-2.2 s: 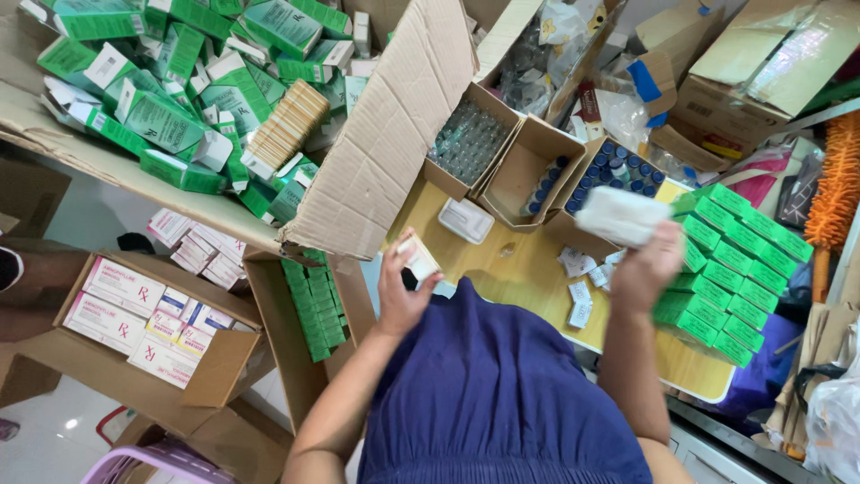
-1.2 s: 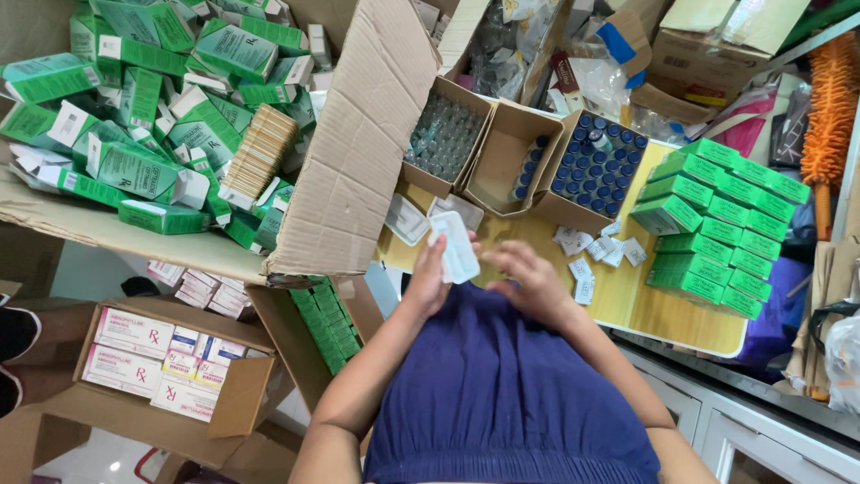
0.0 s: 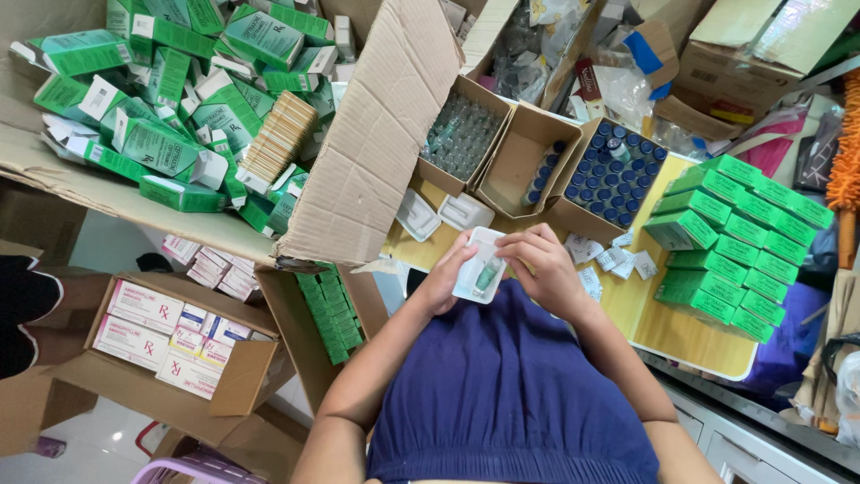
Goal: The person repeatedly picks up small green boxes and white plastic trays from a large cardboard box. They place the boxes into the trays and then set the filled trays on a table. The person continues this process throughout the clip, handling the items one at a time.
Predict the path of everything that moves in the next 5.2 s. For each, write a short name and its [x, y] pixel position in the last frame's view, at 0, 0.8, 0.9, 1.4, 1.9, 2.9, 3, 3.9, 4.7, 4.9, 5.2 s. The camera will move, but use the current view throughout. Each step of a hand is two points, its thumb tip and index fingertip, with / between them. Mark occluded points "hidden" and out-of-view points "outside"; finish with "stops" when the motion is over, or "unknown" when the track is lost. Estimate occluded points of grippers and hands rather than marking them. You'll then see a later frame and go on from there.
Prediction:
white plastic tray: [480, 265] [430, 261] [427, 258] [472, 252] [510, 267] [530, 275] [529, 272] [465, 216] [475, 200] [490, 211] [499, 194]
green medicine box: hidden hidden hidden hidden hidden hidden hidden [231, 41] [250, 28] outside outside
small glass ampoule: [486, 274] [440, 262] [439, 263] [482, 264] [517, 274] [536, 279] [536, 275] hidden hidden hidden hidden
blue-capped glass vial: hidden hidden hidden [474, 256] [499, 270] [520, 279] [518, 277] hidden hidden hidden hidden
folded paper leaflet: hidden hidden hidden hidden hidden [621, 278] [602, 275] [464, 225] [471, 208] [484, 218] [497, 204]
left hand: [476, 248]/[488, 232] [438, 273]/[422, 232] [428, 261]/[421, 231] [436, 225]/[482, 226] [515, 276]/[517, 245] [534, 287]/[532, 248] [531, 285]/[529, 243] [465, 220]/[435, 176] [259, 30]/[233, 48] outside [328, 25]/outside
right hand: [506, 261]/[501, 254] [518, 182]/[520, 185] [520, 181]/[522, 181] [489, 257]/[478, 243] [581, 265]/[580, 251] [618, 290]/[628, 266] [606, 285]/[613, 265] [467, 217]/[463, 190] [477, 195]/[477, 180] [492, 207]/[490, 192] [506, 187]/[493, 169]

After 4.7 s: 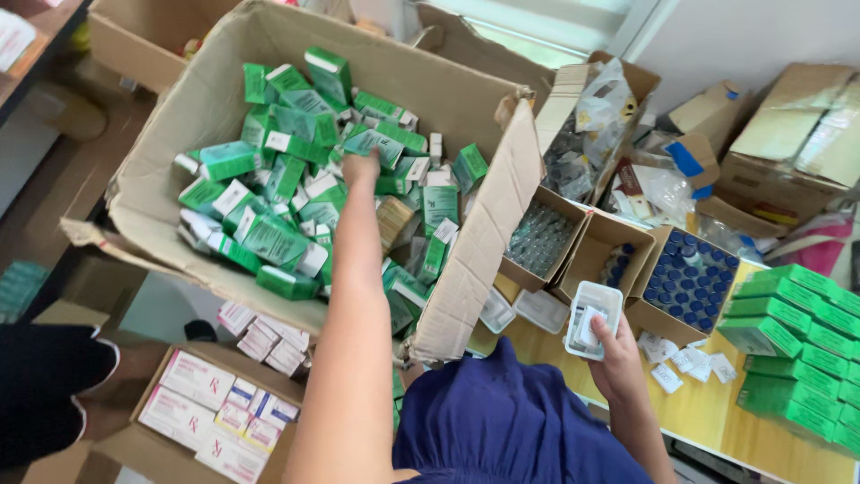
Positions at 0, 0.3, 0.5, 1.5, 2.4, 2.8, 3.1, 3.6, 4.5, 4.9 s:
white plastic tray: [593, 320] [608, 332] [632, 323] [806, 426] [774, 401] [707, 397] [722, 403] [729, 391] [670, 365] [659, 362]
green medicine box: [374, 145] [377, 105] [512, 138] [745, 419] [711, 394] [701, 381] [693, 377] [668, 386] [651, 385] [645, 375]
folded paper leaflet: [589, 327] [602, 338] [630, 333] [800, 436] [761, 407] [699, 403] [713, 407] [721, 397] [667, 366] [647, 366]
left hand: [376, 144]/[349, 156] [389, 116]/[365, 114] [497, 174]/[475, 142] [690, 421]/[703, 384] [677, 408]/[678, 357] [689, 403]/[647, 331] [684, 397]/[646, 341] [662, 406]/[621, 346] [645, 407]/[633, 344] [642, 396]/[628, 339]
right hand: [598, 316]/[591, 298] [613, 330]/[605, 311] [644, 319]/[621, 296] [837, 428]/[790, 394] [779, 401]/[767, 369] [712, 394]/[712, 364] [732, 400]/[720, 372] [742, 385]/[722, 363] [684, 356]/[692, 351] [650, 357]/[684, 352]

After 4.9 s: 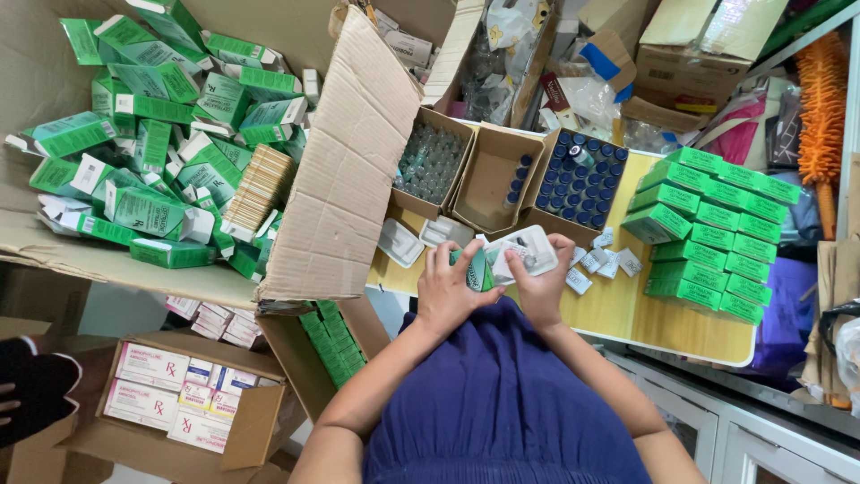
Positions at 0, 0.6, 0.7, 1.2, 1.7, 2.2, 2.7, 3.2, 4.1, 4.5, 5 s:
green medicine box: [476, 268] [477, 267] [477, 267] [479, 268] [481, 267] [499, 281] [506, 291] [518, 303] [559, 301] [577, 296] [591, 300]
left hand: [501, 291]/[480, 239] [501, 288]/[476, 239] [501, 288]/[477, 239] [503, 289]/[480, 240] [494, 284]/[465, 236] [500, 312]/[488, 249] [521, 326]/[505, 262] [540, 342]/[525, 277] [617, 362]/[608, 285] [645, 359]/[640, 289] [663, 359]/[661, 294]
right hand: [509, 253]/[540, 242] [506, 252]/[525, 235] [505, 250]/[506, 242] [499, 261]/[503, 246] [511, 266]/[506, 247] [530, 294]/[516, 256] [515, 319]/[508, 284] [537, 336]/[528, 291] [617, 355]/[618, 310] [643, 345]/[652, 318] [666, 350]/[675, 326]

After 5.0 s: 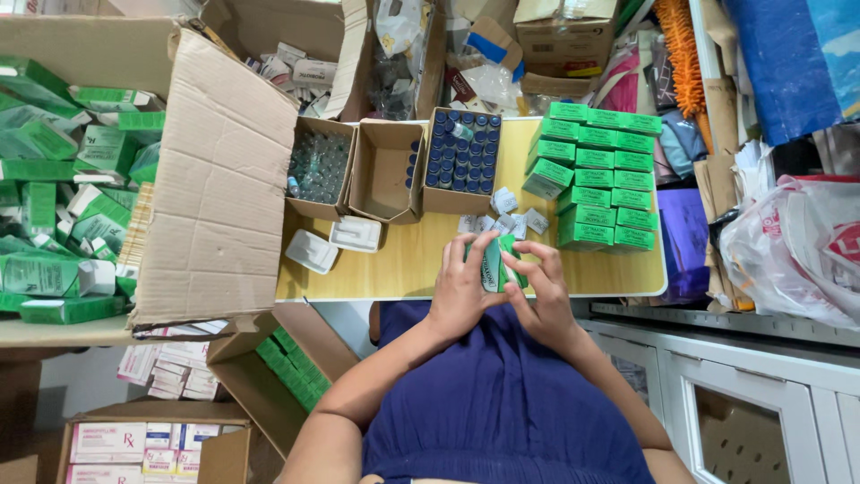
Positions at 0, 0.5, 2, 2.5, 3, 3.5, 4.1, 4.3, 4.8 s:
cream plastic tray: [312, 251] [312, 251] [312, 251] [312, 251] [312, 251] [316, 237] [370, 233] [375, 236] [346, 249]
white plastic tray: hidden hidden hidden hidden hidden [314, 234] [372, 227] [378, 229] [396, 207]
green medicine box: [499, 263] [512, 250] [538, 177] stops
folded paper leaflet: hidden hidden [493, 235] [371, 242] [257, 266] [268, 265] [319, 249] [326, 252] [312, 269]
left hand: [513, 291]/[492, 229] [529, 280]/[516, 219] [441, 269]/[417, 233] [370, 245]/[386, 237] [254, 264]/[271, 260] [284, 259]/[266, 256] [330, 242]/[337, 236] [336, 245]/[347, 238] [320, 263]/[324, 257]
right hand: [511, 281]/[509, 255] [525, 274]/[539, 266] [494, 233]/[500, 225] [384, 256]/[381, 249] [298, 254]/[291, 249] [302, 256]/[304, 252] [359, 255]/[363, 251] [367, 257]/[371, 254] [390, 216]/[391, 214]

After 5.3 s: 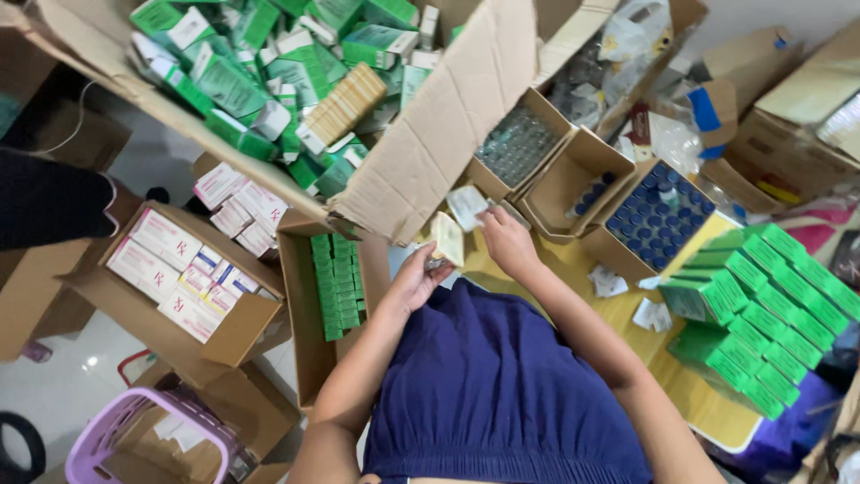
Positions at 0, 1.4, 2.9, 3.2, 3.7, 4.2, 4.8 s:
cream plastic tray: [447, 239] [435, 252] [484, 252] [470, 244] [509, 250] [522, 269] [500, 227]
folded paper leaflet: [433, 261] [419, 289] [476, 292] [466, 289] [490, 287] [499, 302] [513, 276]
small glass ampoule: hidden hidden [495, 255] [478, 250] [516, 257] [530, 285] [518, 232]
blue-capped glass vial: hidden hidden [576, 211] [563, 224] [533, 253] [523, 276] [501, 238]
left hand: [431, 243]/[443, 245] [410, 262]/[431, 244] [461, 248]/[491, 246] [443, 245]/[473, 243] [489, 241]/[516, 243] [510, 248]/[538, 262] [475, 225]/[515, 225]
right hand: [482, 231]/[477, 218] [486, 154]/[479, 146] [589, 212]/[584, 205] [565, 198]/[563, 201] [557, 258]/[555, 247] [542, 273]/[545, 258] [514, 282]/[519, 270]

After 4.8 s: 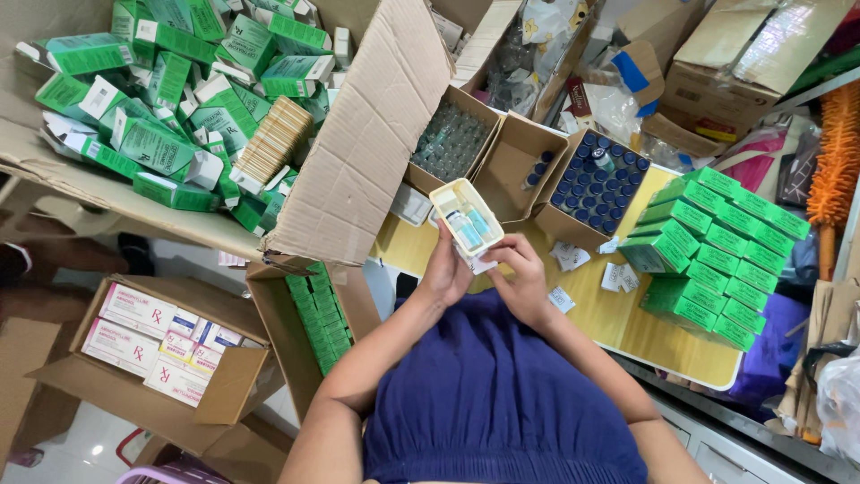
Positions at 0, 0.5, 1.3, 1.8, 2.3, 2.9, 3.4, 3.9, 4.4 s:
cream plastic tray: [466, 218] [481, 234] [491, 259] [442, 268] [470, 183] [484, 193] [466, 207] [465, 211] [470, 155]
green medicine box: hidden hidden hidden hidden hidden [338, 96] [338, 97] [332, 79] outside
folded paper leaflet: [482, 263] [518, 254] [496, 259] [446, 269] [470, 190] [485, 201] [466, 213] [465, 219] [474, 163]
small glass ampoule: [478, 219] [489, 238] hidden hidden hidden hidden hidden hidden hidden
blue-capped glass vial: [464, 229] [474, 245] [480, 267] [429, 275] [458, 195] [471, 201] [452, 213] [452, 217] [459, 165]
left hand: [436, 222]/[475, 213] [454, 231]/[487, 226] [494, 269]/[483, 238] [446, 286]/[435, 250] [319, 215]/[319, 178] [257, 83]/[244, 70] [349, 118]/[354, 79] [324, 86]/[321, 62] outside
right hand: [484, 269]/[486, 256] [517, 261]/[531, 239] [497, 255]/[485, 239] [438, 258]/[427, 250] [469, 172]/[461, 163] [487, 181]/[482, 173] [469, 194]/[468, 186] [468, 201]/[467, 192] [468, 141]/[470, 113]

